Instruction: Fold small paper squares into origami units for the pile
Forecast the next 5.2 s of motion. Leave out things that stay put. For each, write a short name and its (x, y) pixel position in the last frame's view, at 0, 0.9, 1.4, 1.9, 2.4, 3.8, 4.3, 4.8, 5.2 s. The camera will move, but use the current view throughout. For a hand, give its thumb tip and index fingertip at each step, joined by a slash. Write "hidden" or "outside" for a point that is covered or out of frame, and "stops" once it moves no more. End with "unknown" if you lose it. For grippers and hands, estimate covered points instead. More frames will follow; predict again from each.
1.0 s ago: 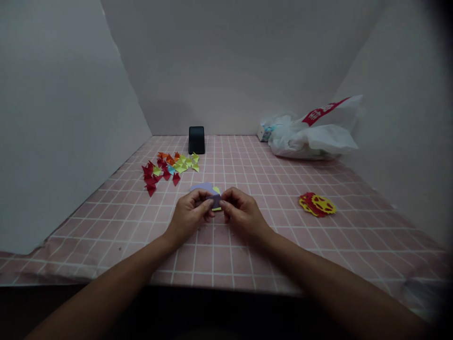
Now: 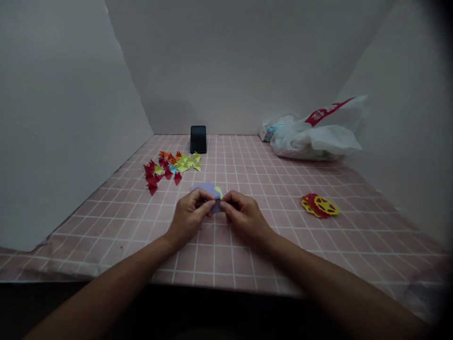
left hand: (215, 202)/(213, 203) (216, 203)/(218, 206) (216, 205)/(217, 210) (217, 203)/(214, 210) (217, 201)/(212, 213) (216, 202)/(209, 211) (218, 202)/(212, 212) (218, 203)/(211, 212) (221, 203)/(219, 190)
right hand: (220, 205)/(222, 210) (221, 205)/(225, 212) (220, 206)/(224, 213) (219, 207)/(227, 219) (222, 203)/(229, 216) (222, 198)/(229, 213) (221, 196)/(228, 214) (221, 200)/(229, 212) (225, 191)/(230, 203)

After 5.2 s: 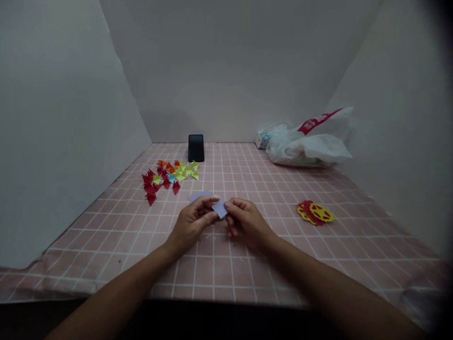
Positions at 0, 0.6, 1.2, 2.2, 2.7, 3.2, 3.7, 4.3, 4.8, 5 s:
small folded lavender paper: (220, 209) (216, 211) (218, 217) (216, 219) (214, 218) (212, 217) (216, 217) stops
left hand: (219, 213)/(217, 201) (213, 204)/(213, 210) (219, 214)/(217, 214) (216, 213)/(219, 217) (216, 211)/(216, 217) stops
right hand: (223, 202)/(228, 213) (219, 209)/(221, 206) (222, 212)/(224, 214) (221, 216)/(215, 216) (223, 216)/(214, 216) (221, 216)/(212, 219) (221, 211)/(220, 216) (221, 214)/(222, 216) (220, 214)/(222, 214) (221, 215)/(222, 211)

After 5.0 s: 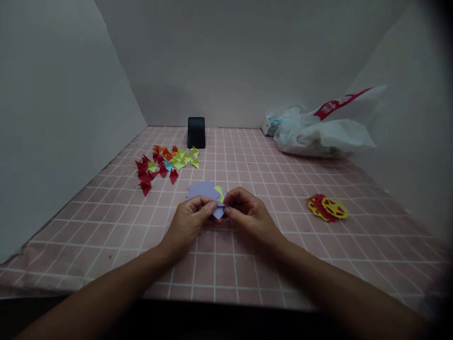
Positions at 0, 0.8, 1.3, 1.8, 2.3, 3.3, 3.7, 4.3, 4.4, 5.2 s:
right hand: (225, 210)/(226, 206) (226, 209)/(224, 212) (226, 210)/(222, 210) (221, 211)/(224, 210) (220, 213)/(225, 211) (220, 209)/(224, 210) (223, 208)/(226, 211) (222, 207)/(225, 213) stops

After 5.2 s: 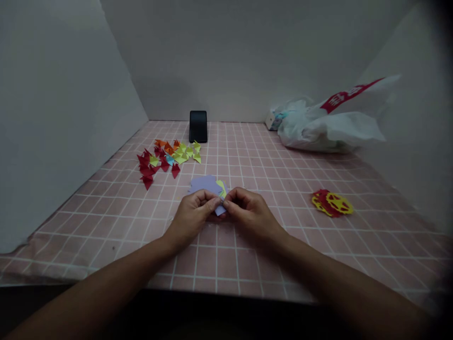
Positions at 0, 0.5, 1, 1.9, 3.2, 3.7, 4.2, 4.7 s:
right hand: (222, 202)/(226, 209) (222, 203)/(226, 211) (224, 205)/(218, 205) (228, 202)/(229, 209) (227, 199)/(229, 199) (227, 201)/(228, 202) (227, 200)/(229, 206) (229, 201)/(232, 208)

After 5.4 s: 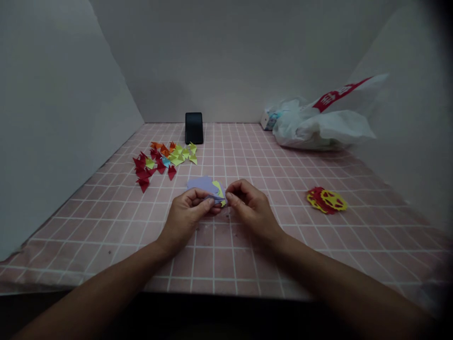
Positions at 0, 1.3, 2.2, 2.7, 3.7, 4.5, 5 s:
right hand: (227, 195)/(228, 198) (217, 203)/(222, 203) (223, 195)/(226, 203) (217, 204)/(223, 205) (217, 203)/(225, 207) (218, 204)/(224, 207) (222, 201)/(225, 206)

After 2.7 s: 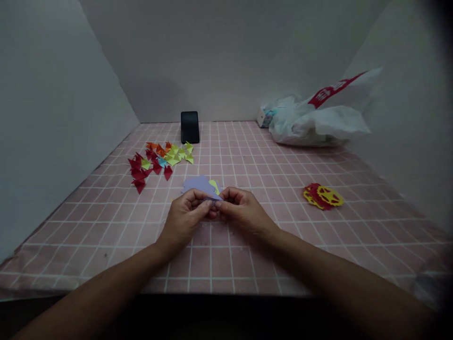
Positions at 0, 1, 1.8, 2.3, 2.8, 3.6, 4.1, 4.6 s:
left hand: (215, 201)/(211, 202) (216, 202)/(212, 201) (215, 199)/(212, 201) (214, 199)/(216, 200) (217, 204)/(215, 198) (216, 206)/(214, 198) (213, 204)/(211, 196) (209, 197)/(207, 194)
right hand: (212, 203)/(219, 204) (213, 202)/(221, 206) (214, 203)/(220, 206) (218, 200)/(221, 205) (220, 200)/(222, 204) (220, 201)/(220, 204) (220, 202)/(210, 205) (219, 200)/(209, 200)

